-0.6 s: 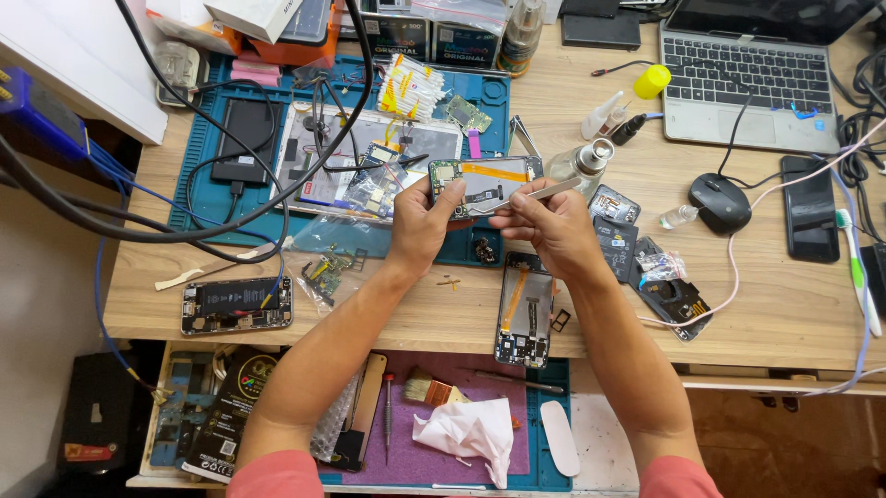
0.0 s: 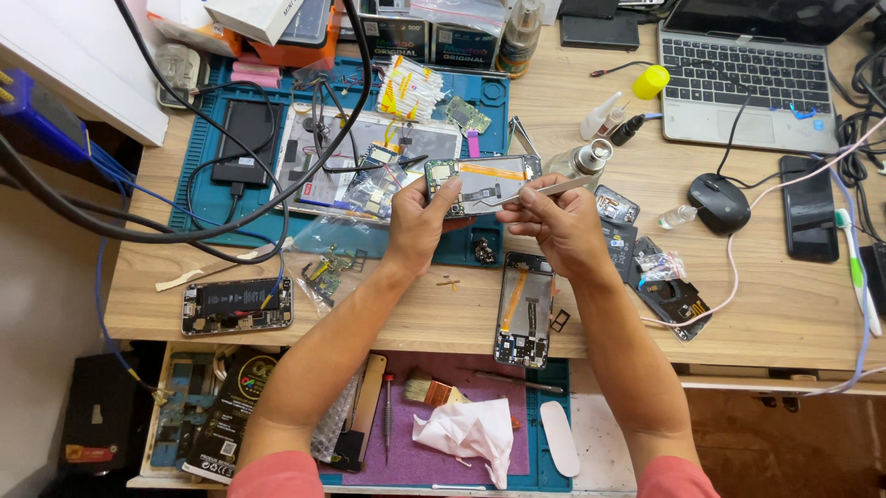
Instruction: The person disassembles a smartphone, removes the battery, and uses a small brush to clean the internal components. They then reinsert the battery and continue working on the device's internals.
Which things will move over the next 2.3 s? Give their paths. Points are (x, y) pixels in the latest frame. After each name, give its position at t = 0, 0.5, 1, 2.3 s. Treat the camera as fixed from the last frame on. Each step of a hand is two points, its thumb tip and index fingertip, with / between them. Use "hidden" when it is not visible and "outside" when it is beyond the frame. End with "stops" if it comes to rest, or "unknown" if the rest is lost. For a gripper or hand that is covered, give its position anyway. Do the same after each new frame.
metal tweezers: (545, 191) (569, 189) (478, 214) (454, 245)
right hand: (525, 190)/(524, 191) (541, 198)/(524, 197) (478, 214)/(472, 207) (462, 221)/(453, 219)

